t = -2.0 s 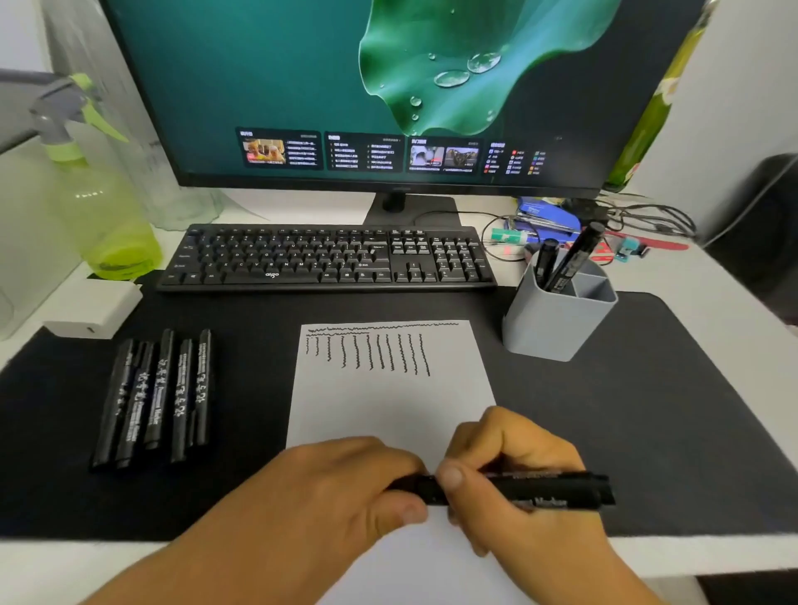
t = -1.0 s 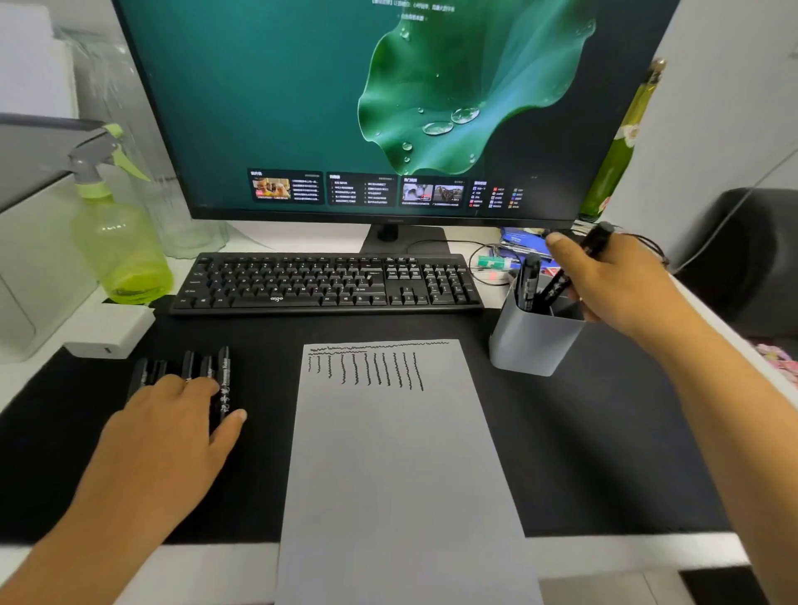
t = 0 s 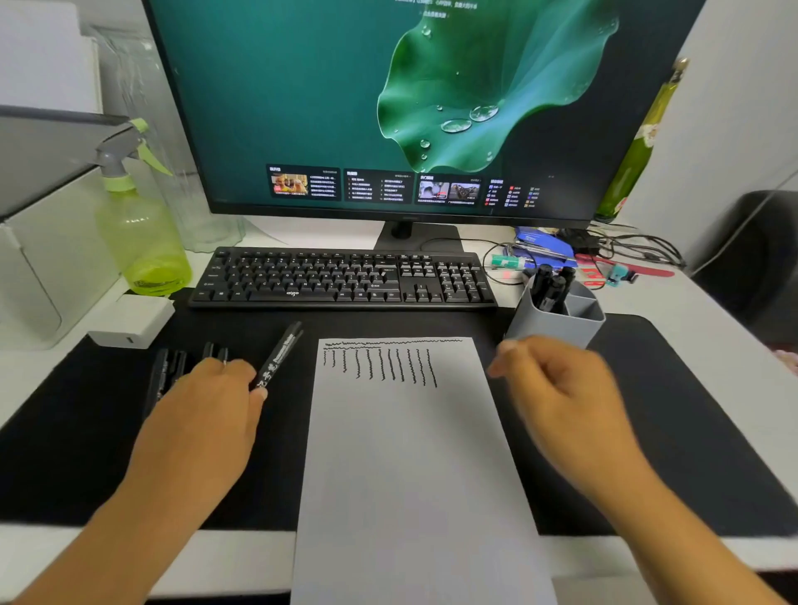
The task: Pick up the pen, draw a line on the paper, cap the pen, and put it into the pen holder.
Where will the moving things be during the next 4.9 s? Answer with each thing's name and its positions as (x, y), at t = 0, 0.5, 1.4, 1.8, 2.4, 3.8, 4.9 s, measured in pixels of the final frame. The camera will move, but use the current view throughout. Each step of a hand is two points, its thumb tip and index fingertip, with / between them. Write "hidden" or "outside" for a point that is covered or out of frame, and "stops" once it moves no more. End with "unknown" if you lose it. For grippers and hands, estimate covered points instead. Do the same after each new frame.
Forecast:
black marker pen: (274, 361) (420, 426) (506, 325) (480, 329) (480, 336) (490, 353) (531, 347)
left hand: (267, 381)/(256, 367) (386, 449)/(390, 414) (390, 389)/(382, 395) (390, 409)/(378, 407) (390, 409)/(380, 405) stops
right hand: (503, 341)/(495, 383) (418, 386)/(421, 424) (464, 324)/(466, 338) (466, 327)/(458, 338) (467, 334)/(460, 347) (475, 352)/(467, 371) (521, 344)/(501, 358)

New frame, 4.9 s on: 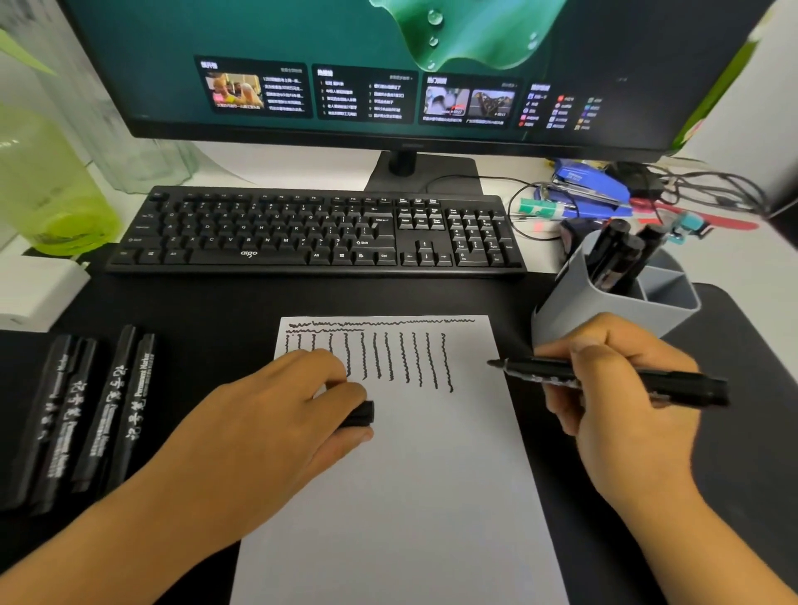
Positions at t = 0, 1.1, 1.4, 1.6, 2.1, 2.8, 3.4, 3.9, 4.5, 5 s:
black marker pen: (608, 379) (558, 576) (569, 554) outside (755, 237) (719, 233) (659, 251) stops
black marker pen: (132, 409) (132, 409) (132, 409) (132, 409) (132, 409) (143, 414) (149, 397) (366, 593) outside (675, 387)
black marker pen: (106, 407) (106, 407) (106, 407) (106, 407) (106, 407) (122, 375) (136, 370) (123, 400) stops
left hand: (369, 438)/(358, 411) (431, 598)/(422, 574) outside/(445, 508) (250, 472)/(236, 364) (173, 436)/(123, 396) (205, 424)/(170, 391) (189, 403)/(173, 379) (367, 499)/(390, 440) (366, 593)/(356, 553) (293, 432)/(297, 416)
right hand: (576, 351)/(542, 374) (493, 567)/outside (547, 544)/(553, 593) outside (774, 181)/(747, 244) (681, 229)/(704, 223) (694, 248)/(724, 183) (378, 478)/(376, 468) (429, 468)/(452, 527) (599, 313)/(591, 355)

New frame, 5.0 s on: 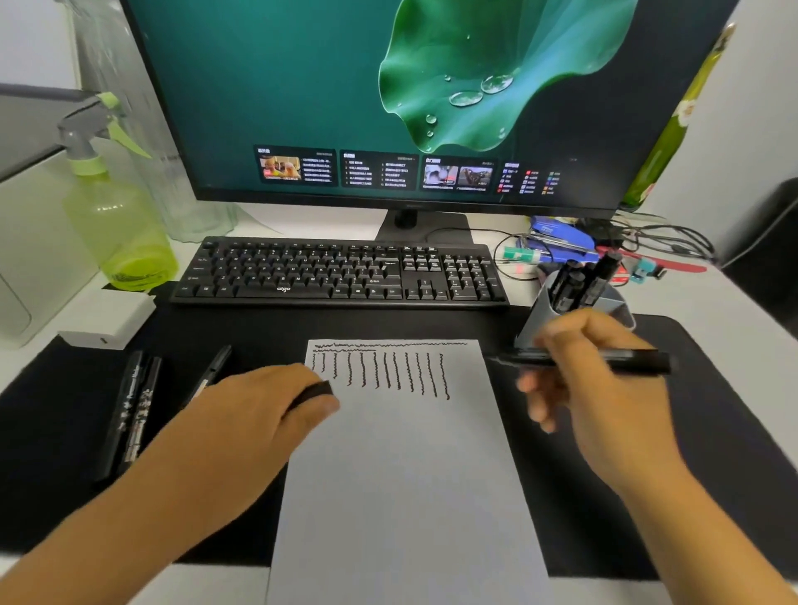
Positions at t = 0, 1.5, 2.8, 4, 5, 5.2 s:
black marker pen: (581, 359) (494, 352) (506, 372) (574, 374) (513, 492) (540, 520)
left hand: (335, 403)/(330, 404) (350, 425)/(346, 419) (349, 423)/(344, 417) (351, 426)/(347, 406) (436, 502)/(410, 518) (445, 516)/(416, 525)
right hand: (549, 325)/(542, 352) (475, 344)/(461, 356) (484, 366)/(474, 384) (551, 355)/(522, 368) (447, 448)/(488, 513) (467, 484)/(512, 559)

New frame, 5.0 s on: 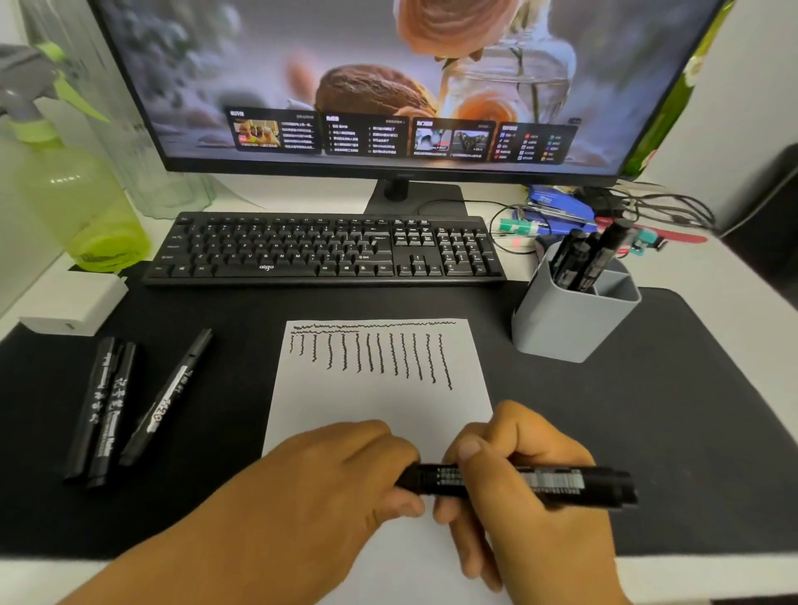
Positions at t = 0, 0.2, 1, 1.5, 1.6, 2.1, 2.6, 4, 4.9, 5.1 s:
black marker pen: (517, 483) (547, 512) (670, 237) (635, 253) (623, 262) (610, 273) stops
black marker pen: (167, 397) (167, 397) (187, 369) (192, 370) (192, 367) (330, 388) (425, 441) (624, 372) (490, 338) (487, 337)
left hand: (434, 495)/(406, 508) (444, 510)/(412, 516) (208, 411)/(170, 385) (207, 390)/(189, 377) (204, 387)/(187, 369) (322, 441)/(340, 388) (395, 509)/(386, 446) (280, 390)/(297, 410) (325, 427)/(340, 401) (323, 427)/(339, 402)
right hand: (445, 437)/(490, 506) (467, 475)/(518, 556) (619, 222)/(647, 250) (592, 274)/(618, 274) (585, 282)/(609, 283) (426, 449)/(433, 438) (395, 401)/(398, 447) (597, 331)/(588, 360) (467, 322)/(454, 334) (464, 322)/(452, 334)

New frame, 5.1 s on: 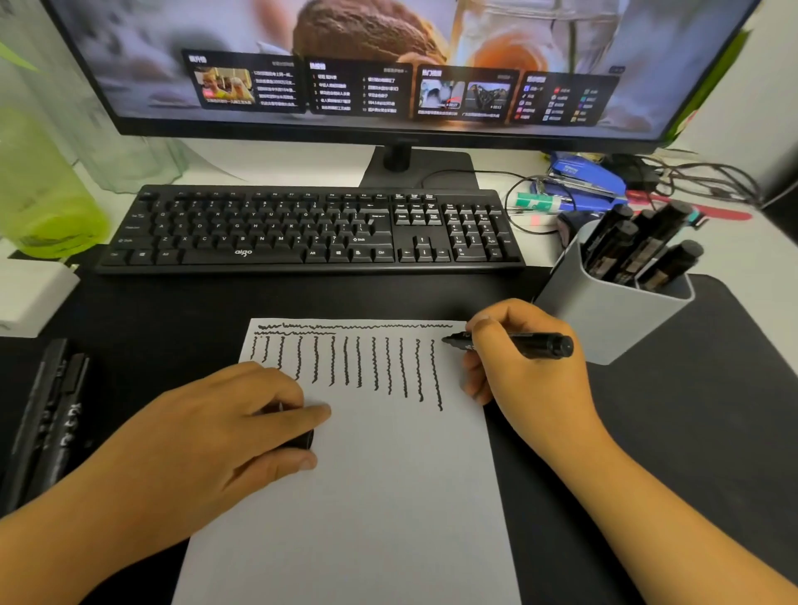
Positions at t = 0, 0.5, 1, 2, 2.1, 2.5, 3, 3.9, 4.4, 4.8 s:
black marker pen: (509, 343) (512, 348) (520, 358) (527, 378) (528, 379) (530, 384) (597, 438) (545, 575) outside outside
left hand: (308, 457)/(329, 418) (308, 454)/(329, 416) (309, 453)/(331, 417) (308, 455)/(330, 416) (308, 455)/(330, 416) (310, 458)/(331, 418) (340, 505)/(341, 437) outside/(428, 549) (289, 488)/(293, 361) (150, 445)/(97, 410)
right hand: (480, 323)/(464, 337) (482, 333)/(463, 347) (488, 343)/(474, 367) (494, 365)/(480, 391) (494, 366)/(481, 393) (499, 375)/(487, 401) (561, 408)/(516, 435) (476, 548)/outside outside outside

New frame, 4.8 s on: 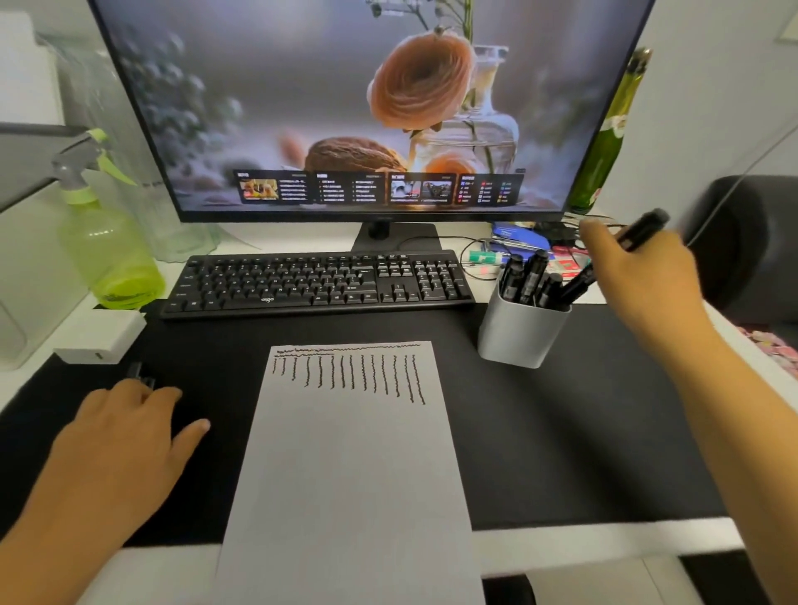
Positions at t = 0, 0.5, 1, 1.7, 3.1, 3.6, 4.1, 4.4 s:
black marker pen: (608, 259) (583, 276) (576, 284) (567, 295) stops
black marker pen: (148, 384) (124, 378) (258, 409) (404, 412) (455, 341) (460, 347) (466, 354) (468, 357)
left hand: (198, 441)/(158, 417) (190, 434)/(151, 406) (276, 380)/(277, 334) (381, 428)/(387, 423) (365, 422)/(359, 403) stops
right hand: (592, 218)/(606, 271) (559, 235)/(576, 296) (558, 296)/(558, 305) (396, 394)/(404, 415) (443, 338)/(436, 350) (448, 345)/(441, 360) (454, 353)/(447, 371) (452, 356)/(451, 376)

